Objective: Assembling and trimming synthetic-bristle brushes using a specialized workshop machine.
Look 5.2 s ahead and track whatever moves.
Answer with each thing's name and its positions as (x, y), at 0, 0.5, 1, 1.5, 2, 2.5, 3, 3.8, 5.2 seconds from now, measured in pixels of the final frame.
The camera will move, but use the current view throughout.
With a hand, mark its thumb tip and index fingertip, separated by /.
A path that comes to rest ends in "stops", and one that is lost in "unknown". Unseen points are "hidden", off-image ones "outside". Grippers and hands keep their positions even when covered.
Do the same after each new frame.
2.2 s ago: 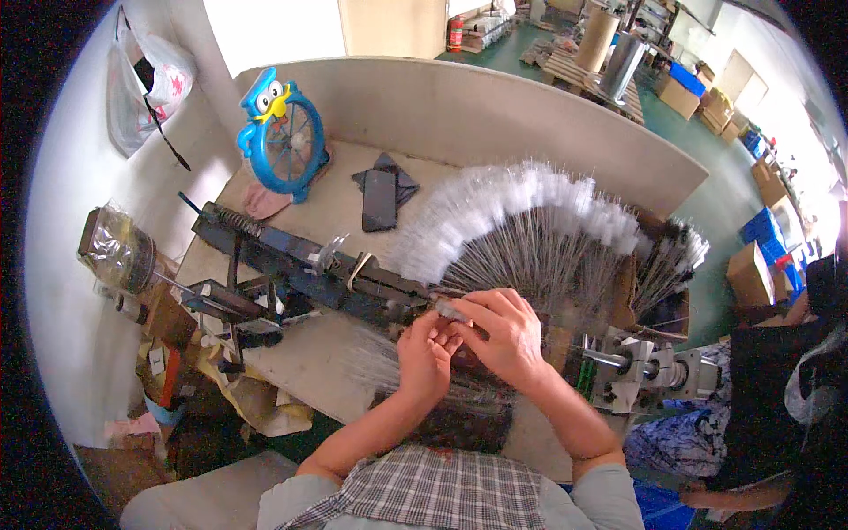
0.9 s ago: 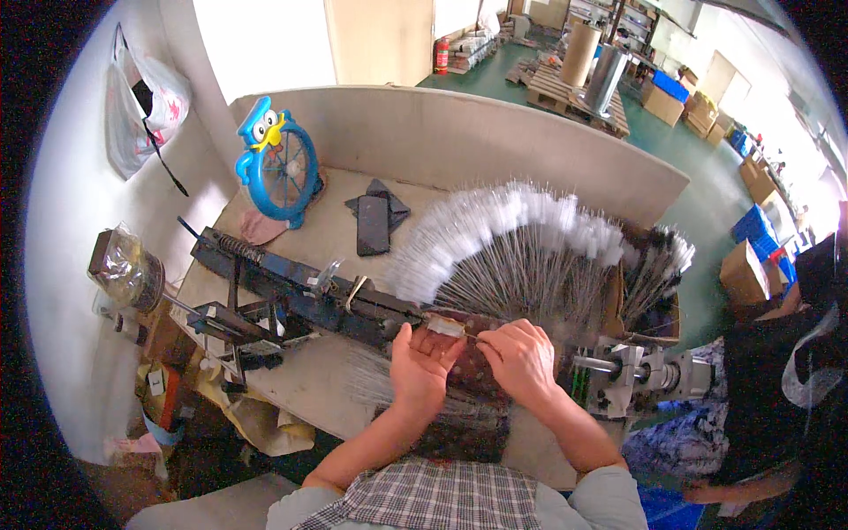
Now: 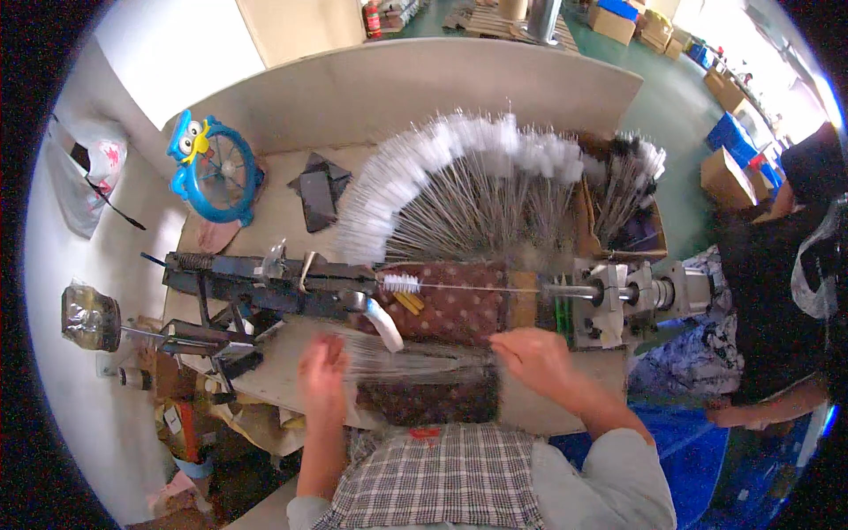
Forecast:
white-bristle twisted wire brush: (444, 286) (444, 286) (444, 286) (444, 286) (464, 299) (469, 261) (468, 246) (504, 270) (481, 288)
white clamp lever handle: (384, 326) (384, 326) (391, 328) (313, 315) stops
left hand: (318, 348)/(324, 338) (203, 385)/(218, 383) (387, 315)/(391, 316) (378, 345)/(403, 359) (504, 303)/(504, 286) (513, 285)/(513, 284) (501, 294)/(497, 293) (479, 361)/(501, 354) (465, 311)/(468, 304)
right hand: (496, 348)/(496, 341) (498, 359)/(497, 350) (508, 358)/(505, 348) (514, 354)/(507, 346) (519, 357)/(514, 351) (499, 357)/(497, 352) (506, 354)/(504, 351) (495, 304)/(480, 304) (467, 326)/(467, 308)

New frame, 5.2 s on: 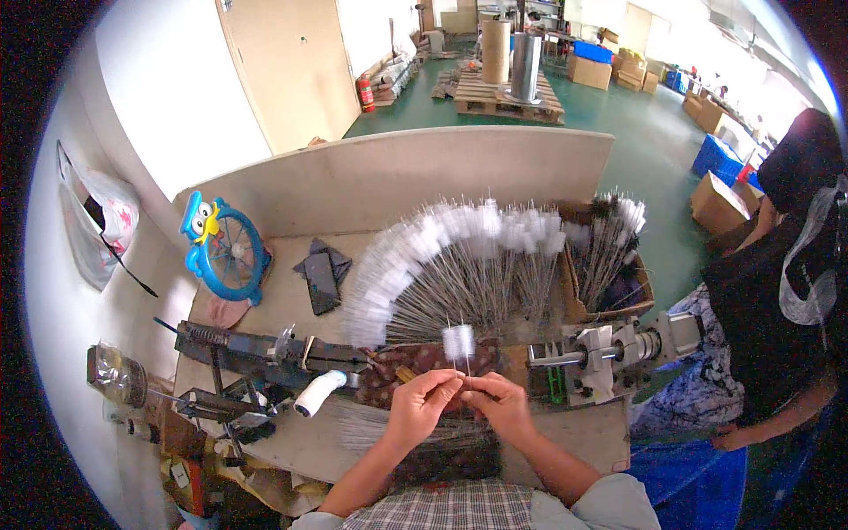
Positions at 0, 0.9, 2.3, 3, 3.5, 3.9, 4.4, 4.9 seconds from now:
white-bristle twisted wire brush: (466, 364) (462, 368) (459, 381) (471, 411) (456, 411) (451, 409) stops
green-handled snips: (555, 380) (555, 380) (555, 380) (541, 431) (478, 425) (471, 421) (467, 419) (463, 416)
left hand: (457, 383)/(460, 377) (456, 385)/(459, 381) (470, 388)/(470, 384) (472, 419)/(476, 407) (457, 424)/(461, 408) (453, 423)/(457, 408) stops
right hand: (461, 396)/(461, 380) (458, 401)/(457, 386) (493, 405)/(499, 394) (537, 442)/(537, 433) (475, 433)/(483, 416) (468, 429)/(478, 417) (466, 424)/(475, 415) (466, 421)/(471, 414)

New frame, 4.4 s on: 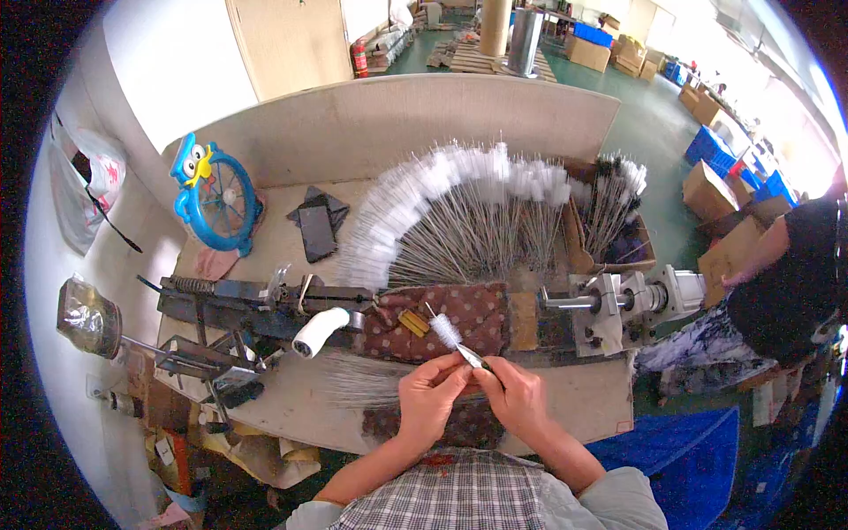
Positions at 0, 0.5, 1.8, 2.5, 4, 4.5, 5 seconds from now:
white-bristle twisted wire brush: (462, 352) (459, 352) (460, 352) (456, 351) (473, 232) hidden hidden
white-bristle twisted wire brush: hidden hidden hidden hidden hidden (469, 354) (469, 303)
green-handled snips: (481, 364) (475, 362) (476, 364) (474, 364) (547, 316) stops
left hand: (463, 370)/(465, 354) (462, 368)/(463, 354) (462, 368)/(464, 356) (459, 368)/(461, 356) (464, 208)/(454, 200) (459, 394)/(461, 384) (504, 290)/(513, 292)
right hand: (477, 373)/(485, 364) (476, 370)/(479, 364) (477, 372)/(479, 364) (476, 372)/(477, 365) (509, 372)/(512, 355) (542, 364)/(531, 356) (536, 290)/(539, 288)

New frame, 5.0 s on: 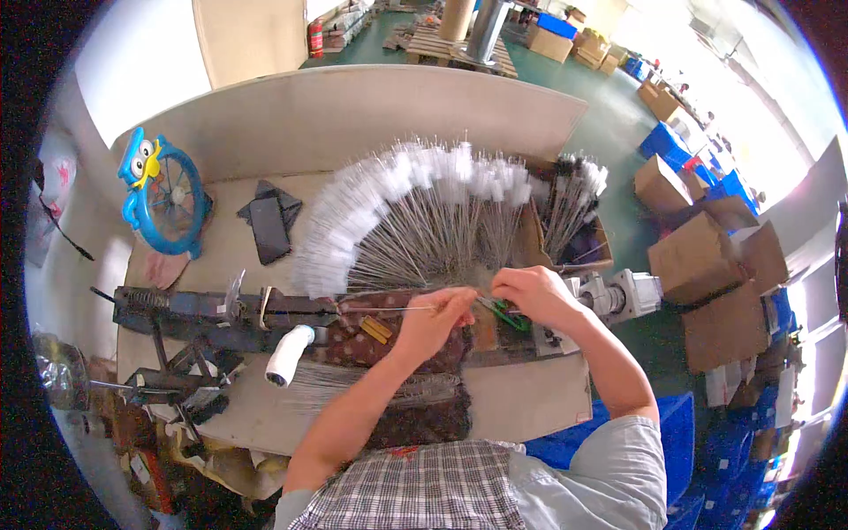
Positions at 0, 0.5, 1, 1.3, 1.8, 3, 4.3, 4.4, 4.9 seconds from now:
white-bristle twisted wire brush: (431, 307) (419, 326) (412, 314) (407, 311) (409, 313) (409, 313) (399, 313) stops
small yellow bristle holder: (375, 329) (375, 329) (375, 329) (375, 329) (375, 329) (375, 329) (370, 317) stops
white clamp lever handle: (289, 354) (289, 354) (292, 358) (352, 354) (340, 349) stops
tuft of white bristles: hidden hidden hidden hidden hidden (231, 375) (354, 315) stops
left hand: (466, 293)/(474, 294) (443, 312)/(451, 318) (280, 353)/(310, 359) (357, 348)/(351, 364) (365, 358)/(350, 357) (230, 385)/(234, 388) (355, 319)/(374, 327) (346, 317)/(373, 323) (354, 322)/(358, 318)
right hand: (497, 292)/(500, 289) (488, 322)/(477, 311) (347, 319)/(350, 312) (356, 321)/(352, 312) (411, 260)/(414, 250) (413, 340)/(391, 329) (381, 308)/(377, 303) (379, 311)/(377, 301) (376, 326)/(364, 307)

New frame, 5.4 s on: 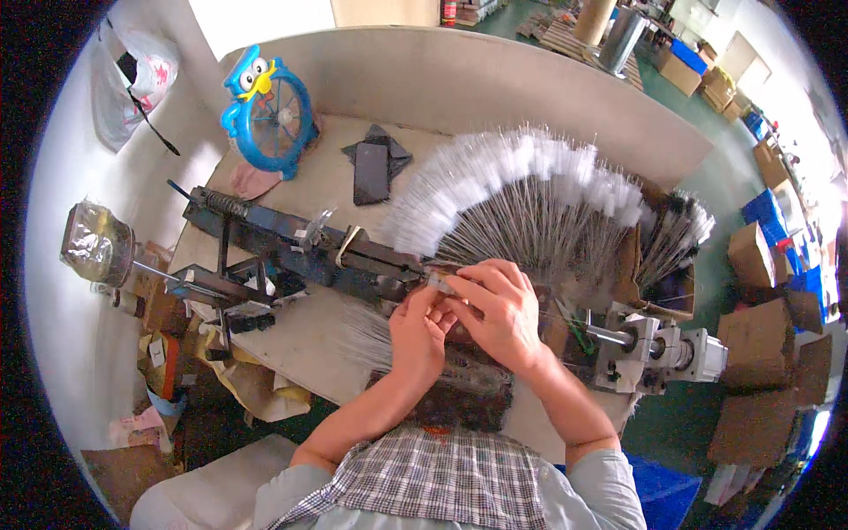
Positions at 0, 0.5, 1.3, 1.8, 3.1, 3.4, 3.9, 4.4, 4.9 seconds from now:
white-bristle twisted wire brush: (474, 294) (476, 292) (475, 299) (494, 297) (522, 304) (522, 304) (506, 299) hidden hidden
thin metal brush wire: hidden hidden hidden hidden hidden hidden hidden (527, 309) (490, 299)
white clamp lever handle: (409, 308) (409, 308) (409, 308) (409, 308) (385, 302) (380, 304) (380, 304) (380, 304) (374, 308)
tuft of white bristles: (439, 282) (445, 282) (447, 287) (482, 297) (482, 297) (482, 297) (464, 291) hidden hidden
left hand: (431, 288)/(436, 286) (432, 290)/(441, 291) (393, 284)/(436, 283) (390, 310)/(415, 301) (357, 289)/(390, 314) (485, 384)/(488, 394) (535, 308)/(532, 307) (489, 255)/(493, 241) (363, 304)/(386, 307)
right hand: (458, 302)/(455, 281) (454, 296)/(457, 267) (489, 315)/(490, 299) (510, 315)/(512, 299) (531, 382)/(525, 360) (633, 345)/(633, 330) (585, 303)/(583, 295) (499, 309)/(499, 302) (430, 282)/(434, 278)

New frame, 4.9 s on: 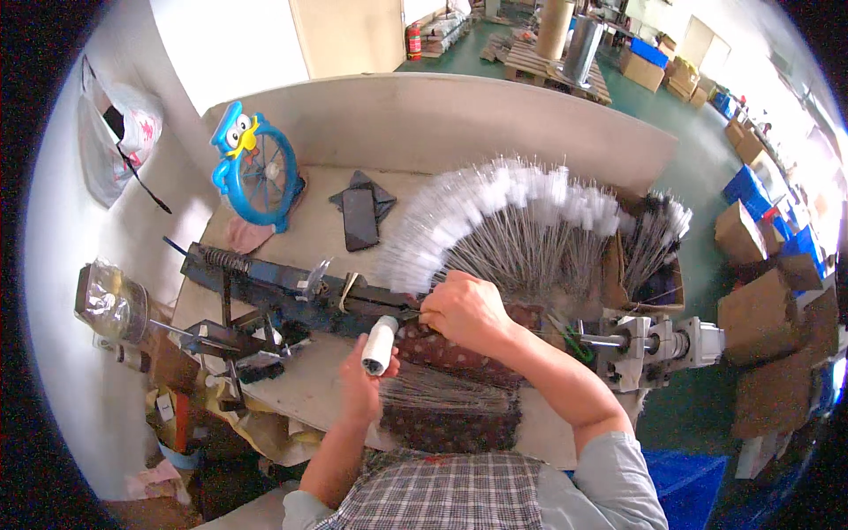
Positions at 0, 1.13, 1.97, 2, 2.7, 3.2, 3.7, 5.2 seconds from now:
small yellow bristle holder: hidden (461, 349) (494, 320) (498, 322) (446, 303) (448, 313) (441, 314) (448, 319)
white clamp lever handle: (379, 344) (415, 346) (415, 346) (415, 346) hidden hidden hidden hidden
tuft of white bristles: hidden hidden (467, 323) (471, 325) (438, 313) (440, 313) (431, 314) (446, 315)
left hand: (366, 343)/(389, 344) (329, 348)/(333, 350) (458, 338)/(467, 343) (466, 334)/(475, 340) (436, 322)/(444, 324) (410, 315)/(439, 316) (431, 322)/(432, 320) (435, 320)/(439, 322)
right hand: (426, 316)/(430, 312) (468, 347)/(462, 342) (509, 320)/(505, 309) (513, 322)/(509, 310) (459, 310)/(460, 301) (448, 320)/(451, 306) (454, 331)/(449, 313) (460, 328)/(459, 307)

